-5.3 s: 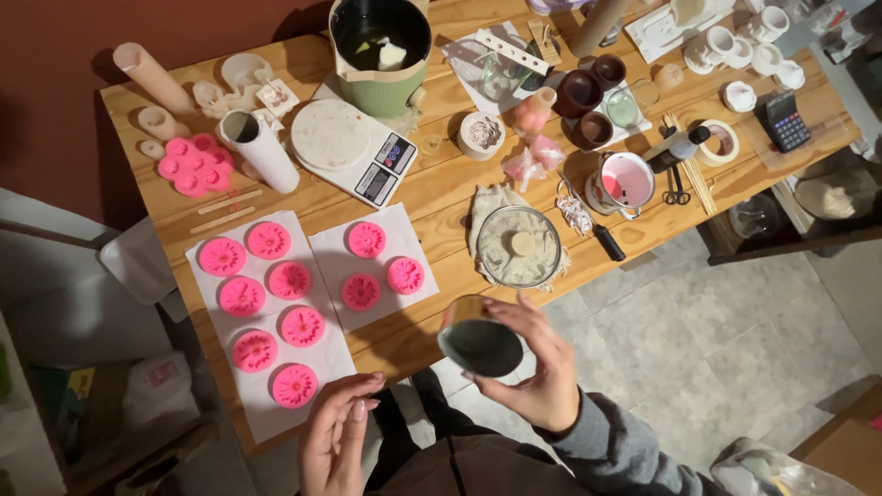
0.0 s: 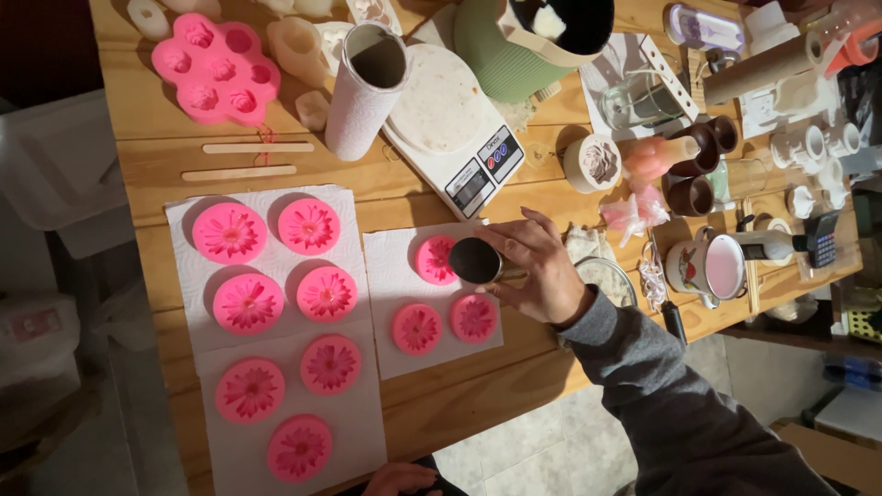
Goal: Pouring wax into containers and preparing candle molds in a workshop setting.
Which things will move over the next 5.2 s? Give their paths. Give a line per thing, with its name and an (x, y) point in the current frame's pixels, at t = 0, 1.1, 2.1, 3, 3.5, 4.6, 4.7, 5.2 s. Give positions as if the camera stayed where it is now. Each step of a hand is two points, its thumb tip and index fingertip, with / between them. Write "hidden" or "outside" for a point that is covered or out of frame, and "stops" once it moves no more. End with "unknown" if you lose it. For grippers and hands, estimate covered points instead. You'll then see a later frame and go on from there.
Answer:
metal pouring can: (481, 262) (483, 259) (484, 256) (483, 257) (484, 257) (573, 276) (575, 289) (535, 317)
left hand: (439, 495)/(427, 482) (442, 490)/(428, 479) (444, 489)/(428, 477) (446, 490)/(430, 479) (447, 492)/(433, 480) outside/(443, 491) outside/(447, 494) outside
right hand: (480, 290)/(477, 232) (482, 288)/(479, 228) (486, 288)/(481, 226) (486, 289)/(479, 228) (488, 289)/(481, 227) (564, 315)/(585, 242) (569, 331)/(588, 258) (528, 348)/(542, 288)

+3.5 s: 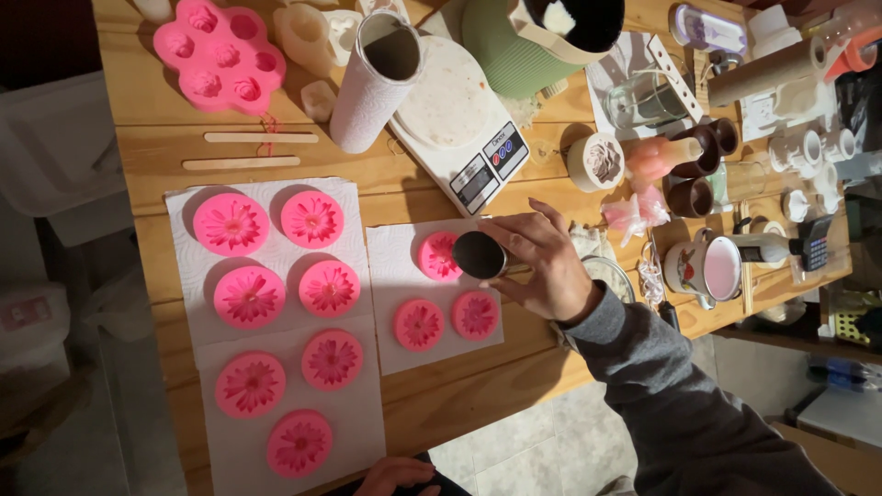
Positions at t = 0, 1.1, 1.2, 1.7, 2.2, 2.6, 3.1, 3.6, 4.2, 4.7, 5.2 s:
metal pouring can: (484, 256) (572, 276) (574, 289) (533, 317) (522, 319) (519, 319) (518, 321) (520, 321) (524, 323) stops
left hand: (441, 491)/(427, 479) outside/(437, 491) outside/(441, 494) outside stops
right hand: (486, 288)/(481, 226) (562, 315)/(585, 243) (567, 331)/(587, 259) (525, 348)/(540, 289) (513, 351)/(526, 295) (511, 352)/(522, 296) (509, 352)/(520, 296) (510, 352)/(521, 295) (514, 351)/(525, 297) stops

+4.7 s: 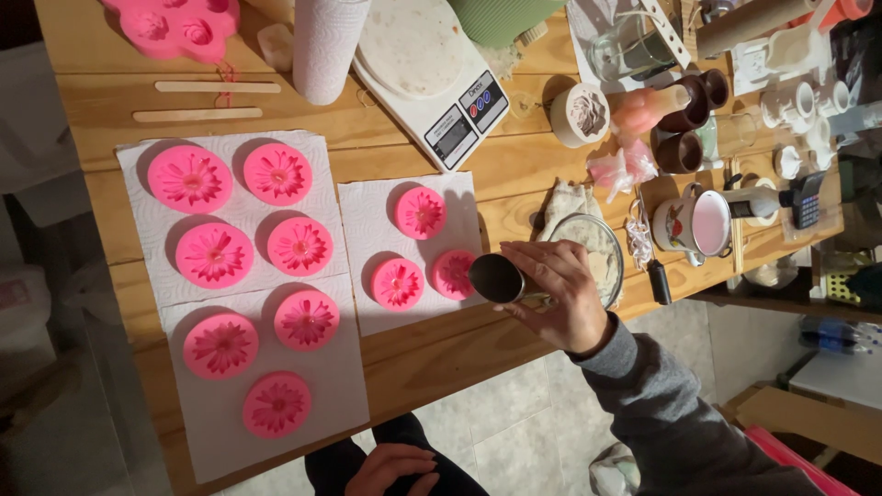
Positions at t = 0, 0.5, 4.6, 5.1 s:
metal pouring can: (504, 280) (506, 279) outside outside
right hand: (494, 312)/(502, 252) (497, 310)/(506, 252) outside outside

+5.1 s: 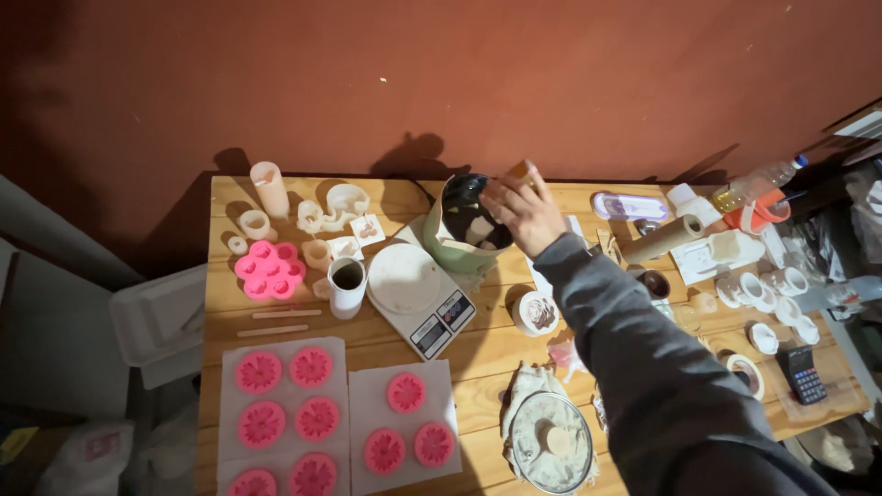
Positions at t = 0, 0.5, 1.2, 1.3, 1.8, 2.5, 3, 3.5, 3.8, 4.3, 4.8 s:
metal pouring can: (510, 186) (577, 243) (497, 356) (497, 357) (478, 350) stops
right hand: (492, 206)/(479, 198) (585, 255)/(613, 230) (494, 373)/(525, 355) (495, 374)/(525, 357) (629, 488)/(649, 476) outside outside outside/(618, 487) outside/(603, 495) outside outside

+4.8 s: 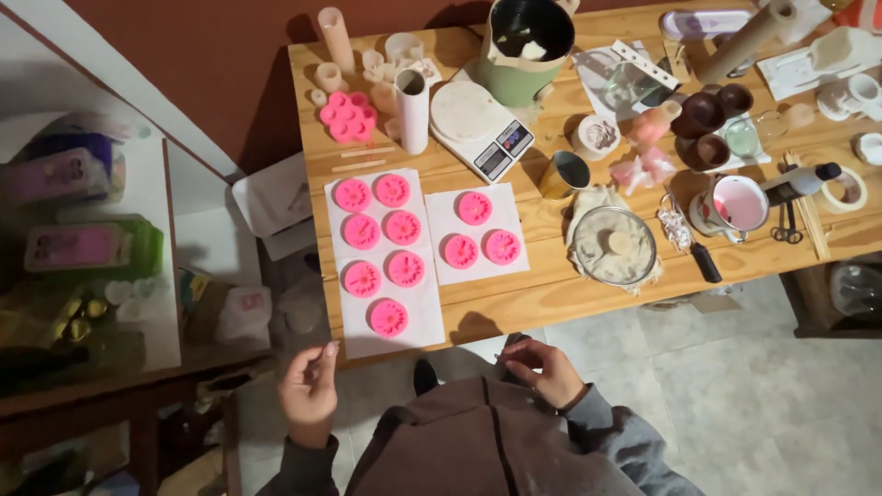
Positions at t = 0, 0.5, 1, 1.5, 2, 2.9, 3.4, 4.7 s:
left hand: (331, 352)/(331, 353) (342, 350)/(345, 343) (338, 320)/(304, 286) (351, 314)/(328, 281) (376, 326)/(355, 286) (382, 368)/(384, 365) (431, 343)/(434, 303) (799, 304)/(779, 311)
right hand: (512, 367)/(505, 358) (509, 377)/(503, 365) (512, 371)/(507, 361) (510, 366)/(505, 356) (510, 368)/(505, 357) (509, 367)/(505, 358) (527, 373)/(522, 363) outside

